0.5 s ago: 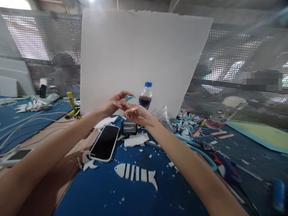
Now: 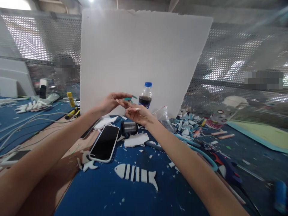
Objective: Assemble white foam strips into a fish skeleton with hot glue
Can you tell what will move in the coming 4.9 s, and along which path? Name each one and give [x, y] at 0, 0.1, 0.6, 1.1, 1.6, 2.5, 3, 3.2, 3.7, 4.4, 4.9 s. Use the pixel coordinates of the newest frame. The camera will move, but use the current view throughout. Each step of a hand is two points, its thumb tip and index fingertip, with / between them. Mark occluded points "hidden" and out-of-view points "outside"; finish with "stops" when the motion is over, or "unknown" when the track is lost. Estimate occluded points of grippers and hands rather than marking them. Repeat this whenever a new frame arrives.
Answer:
left hand: [126, 104]/[131, 98] [123, 104]/[130, 100] [124, 96]/[127, 101] [119, 88]/[122, 93] [122, 89]/[123, 95] [127, 94]/[127, 99] [121, 96]/[124, 90] [120, 94]/[124, 89] [122, 96]/[125, 91] [124, 95]/[125, 90] [119, 91]/[122, 93]
right hand: [127, 100]/[123, 100] [127, 100]/[123, 100] [127, 100]/[123, 100] [126, 102]/[125, 104] [126, 102]/[125, 104] [124, 102]/[125, 105] [129, 98]/[126, 98] [130, 98]/[128, 100] [133, 96]/[130, 95] [134, 95]/[128, 98] [141, 91]/[127, 98]

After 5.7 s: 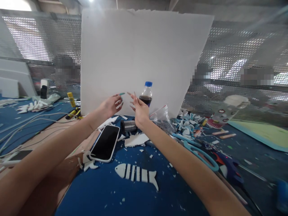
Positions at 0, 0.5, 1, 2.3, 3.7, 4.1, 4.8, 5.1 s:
left hand: [120, 93]/[122, 94] [124, 93]/[124, 91] [124, 94]/[125, 90] [126, 91]/[126, 93] [124, 89]/[120, 98] [120, 82]/[113, 94] [121, 85]/[114, 95] [117, 83]/[112, 93]
right hand: [133, 96]/[132, 94] [136, 92]/[136, 94] [135, 93]/[134, 97] [127, 99]/[124, 100] [134, 90]/[133, 100] [134, 92]/[131, 97] [121, 104]/[121, 106] [120, 105]/[120, 107]

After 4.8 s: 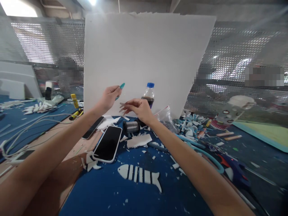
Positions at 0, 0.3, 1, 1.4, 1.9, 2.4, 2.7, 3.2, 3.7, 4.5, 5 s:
left hand: [123, 86]/[116, 97] [119, 85]/[115, 94] [113, 82]/[108, 88] [112, 81]/[108, 88] [115, 79]/[111, 90] [125, 97]/[123, 98] [129, 96]/[130, 97] [129, 97]/[131, 98] [130, 104]/[131, 104] [119, 118]/[118, 116] [115, 121]/[107, 130]
right hand: [124, 105]/[123, 107] [123, 106]/[123, 109] [124, 108]/[125, 111] [125, 109]/[125, 111] [133, 97]/[130, 107] [132, 96]/[128, 101] [132, 98]/[128, 98] unknown

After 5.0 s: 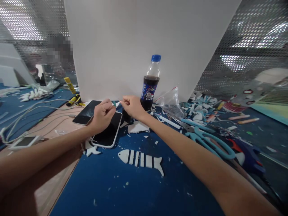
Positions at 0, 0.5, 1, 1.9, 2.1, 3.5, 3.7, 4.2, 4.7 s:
light blue scissors: [199, 133] [199, 133] [209, 140] [205, 138] hidden [139, 123] stops
left hand: [115, 106]/[105, 115] [116, 108]/[109, 115] [116, 108]/[108, 115] [114, 100]/[113, 97] [114, 99]/[114, 97] [113, 101]/[112, 109] stops
right hand: [118, 103]/[119, 100] [119, 96]/[124, 102] [201, 139]/[207, 136] [216, 146]/[208, 157] unknown

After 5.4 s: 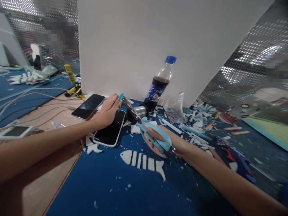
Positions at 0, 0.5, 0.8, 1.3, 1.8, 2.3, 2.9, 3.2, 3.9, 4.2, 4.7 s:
light blue scissors: [146, 127] [146, 127] [145, 127] [185, 121] [200, 148] [212, 155] stops
left hand: [121, 98]/[116, 107] [121, 98]/[116, 107] [119, 98]/[116, 107] [128, 112]/[122, 119] [132, 122]/[128, 126] [132, 123]/[128, 126] [161, 137]/[151, 147] [191, 153]/[181, 162] [160, 128]/[155, 133] [185, 146]/[186, 154] [186, 149]/[182, 145]
right hand: [144, 129]/[151, 144] [144, 128]/[152, 145] [143, 128]/[154, 145] [182, 126]/[200, 143] [204, 156]/[213, 164] [205, 154]/[208, 155] [194, 167]/[185, 155] [194, 160]/[190, 166] [197, 147]/[195, 155] [208, 157]/[198, 166] [205, 145]/[203, 169]

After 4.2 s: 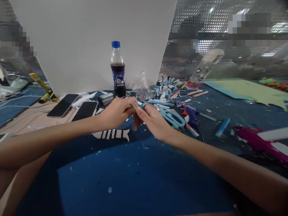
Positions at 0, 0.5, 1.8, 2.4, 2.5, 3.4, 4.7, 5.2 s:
spool of fishing line: [107, 99] [107, 99] [107, 94] [100, 89] stops
wide white foam strip: [116, 110] [116, 110] [116, 110] [118, 108] [119, 108] [93, 100] [88, 104] [88, 104]
left hand: [133, 108]/[133, 112] [130, 109]/[129, 107] [108, 99]/[105, 87] [116, 109]/[116, 97] [119, 114]/[119, 102] [99, 101]/[94, 96] [123, 108]/[124, 103] [126, 114]/[122, 115]
right hand: [134, 106]/[139, 117] [140, 101]/[143, 118] [143, 102]/[150, 114] [144, 103]/[150, 114] [144, 103]/[150, 114] [143, 104]/[148, 114] stops

